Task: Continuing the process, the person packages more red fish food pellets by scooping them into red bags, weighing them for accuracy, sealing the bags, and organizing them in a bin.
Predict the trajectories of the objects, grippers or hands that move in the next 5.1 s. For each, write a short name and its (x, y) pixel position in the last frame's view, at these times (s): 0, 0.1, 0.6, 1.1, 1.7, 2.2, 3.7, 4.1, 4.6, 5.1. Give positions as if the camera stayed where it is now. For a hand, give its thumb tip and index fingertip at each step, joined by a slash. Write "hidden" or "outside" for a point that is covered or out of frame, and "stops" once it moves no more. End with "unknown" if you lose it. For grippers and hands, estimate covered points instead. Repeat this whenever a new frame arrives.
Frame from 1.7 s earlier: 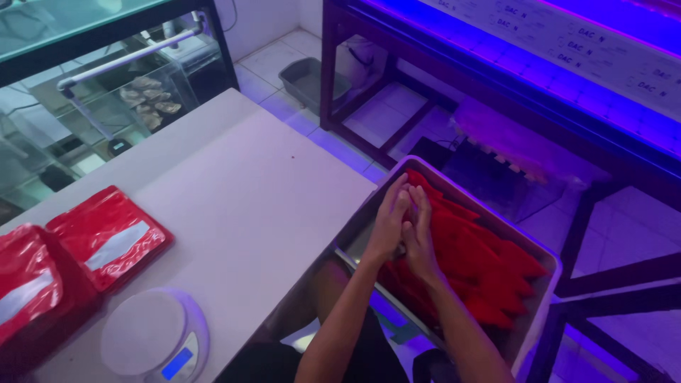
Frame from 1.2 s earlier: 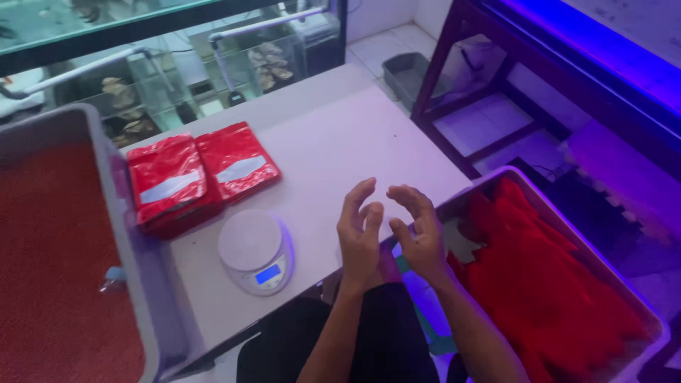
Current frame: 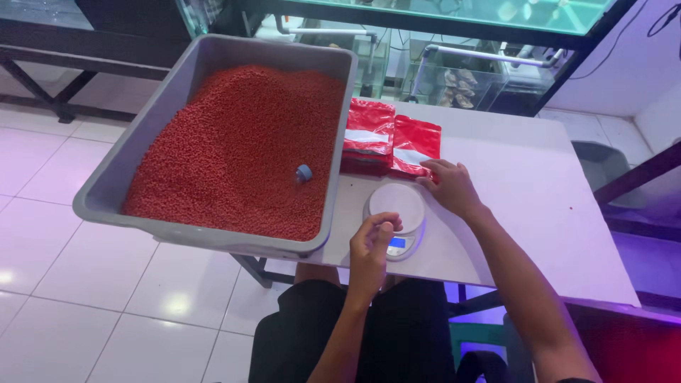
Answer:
red foil pouch: (416, 146) (417, 147) (442, 170) (454, 236) (379, 253) (380, 261) (439, 250) (427, 258) (413, 261) (441, 251)
left hand: (389, 223)/(397, 215) (393, 225)/(400, 217) (394, 225)/(385, 204) (423, 252)/(416, 240) (448, 293)/(413, 294) (446, 284)/(423, 272) (386, 253)/(348, 221) (374, 252)/(349, 227) (360, 247)/(345, 233) (364, 261)/(368, 255)
right hand: (416, 178)/(418, 164) (421, 180)/(421, 172) (477, 178)/(473, 174) (521, 229)/(529, 216) (413, 318)/(423, 272) (447, 278)/(436, 266) (483, 328)/(484, 267) (483, 331)/(476, 269) (449, 342)/(453, 279) (504, 277)/(490, 259)

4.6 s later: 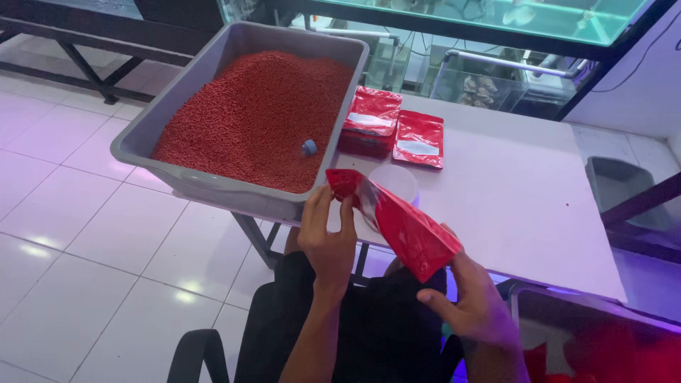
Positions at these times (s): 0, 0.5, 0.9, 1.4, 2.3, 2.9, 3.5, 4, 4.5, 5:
red foil pouch: (396, 221) (424, 217) (409, 218) (411, 214) (437, 195) (385, 201) (250, 122) (234, 87) (216, 85) (216, 89)
clear bottle scoop with blue cap: (306, 150) (306, 150) (306, 150) (306, 150) (306, 150) (306, 150) (306, 150) (306, 150) (282, 129) (265, 148)
left hand: (347, 199)/(334, 184) (348, 210)/(353, 207) (335, 212)/(350, 193) (342, 213)/(346, 196) (428, 258)/(417, 188) (416, 238)/(388, 160) (297, 159)/(223, 81) (271, 119)/(210, 49) (255, 107)/(188, 50) (254, 111)/(186, 58)
right hand: (419, 291)/(430, 237) (479, 242)/(468, 226) (458, 255)/(453, 254) (454, 270)/(446, 251) (450, 240)/(459, 244) (396, 252)/(446, 188) (337, 171)/(334, 138) (322, 143)/(318, 138) (298, 133)/(289, 117) (286, 165)/(275, 153)

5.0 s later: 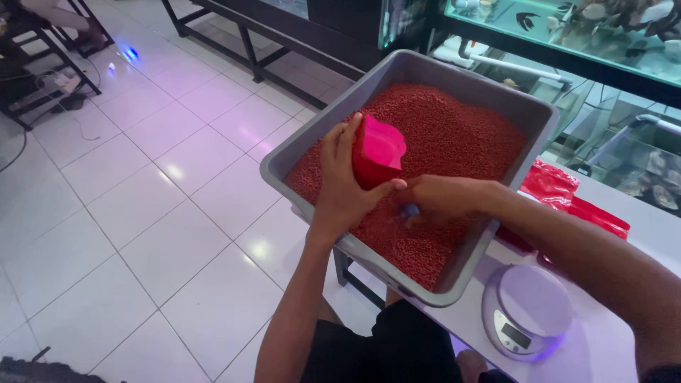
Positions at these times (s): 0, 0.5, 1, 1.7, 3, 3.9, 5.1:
red foil pouch: (378, 153) (397, 169) (391, 167) (388, 165) (383, 163) stops
clear bottle scoop with blue cap: (400, 216) (472, 129) (450, 126) (432, 226) (418, 226) (450, 119) (408, 220)
left hand: (410, 187)/(360, 115) (415, 203)/(383, 133) (409, 198)/(378, 135) (408, 202)/(380, 136) (405, 195)/(376, 135) stops
right hand: (412, 233)/(403, 214) (502, 149)/(489, 114) (489, 142)/(461, 116) (444, 243)/(447, 233) (431, 226)/(434, 230) (486, 129)/(472, 101) (425, 233)/(424, 224)

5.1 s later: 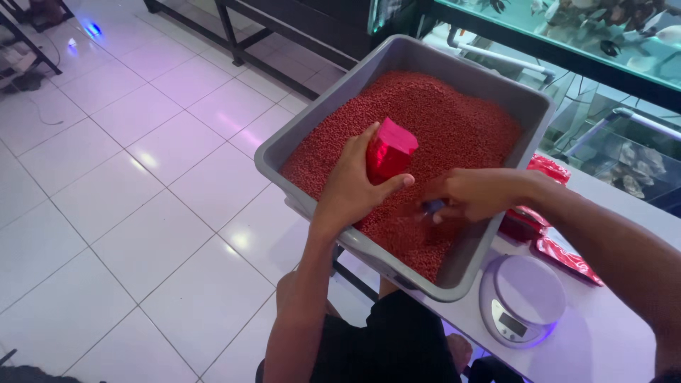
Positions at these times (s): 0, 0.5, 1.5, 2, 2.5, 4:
clear bottle scoop with blue cap: (419, 214) (469, 115) (434, 224) (465, 148) (438, 115) (457, 127)
left hand: (416, 183)/(378, 124) (416, 187)/(384, 129) (419, 195)/(390, 130) stops
right hand: (432, 226)/(429, 217) (498, 126)/(482, 94) (444, 239)/(448, 228) (496, 148)/(476, 134) (473, 123)/(455, 108) (487, 134)/(463, 109)

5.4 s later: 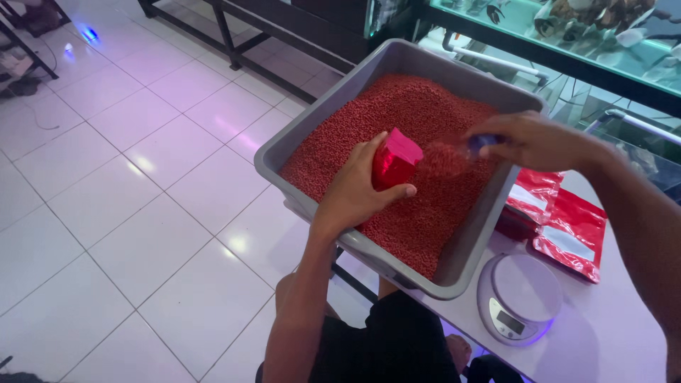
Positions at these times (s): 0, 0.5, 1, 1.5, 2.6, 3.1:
clear bottle scoop with blue cap: (452, 155) (430, 123) (421, 160) (421, 197) (428, 108) (400, 205)
right hand: (481, 152)/(462, 142) (463, 130)/(447, 110) (430, 169)/(419, 160) (433, 196)/(428, 193) (455, 125)/(442, 103) (409, 213)/(411, 209)

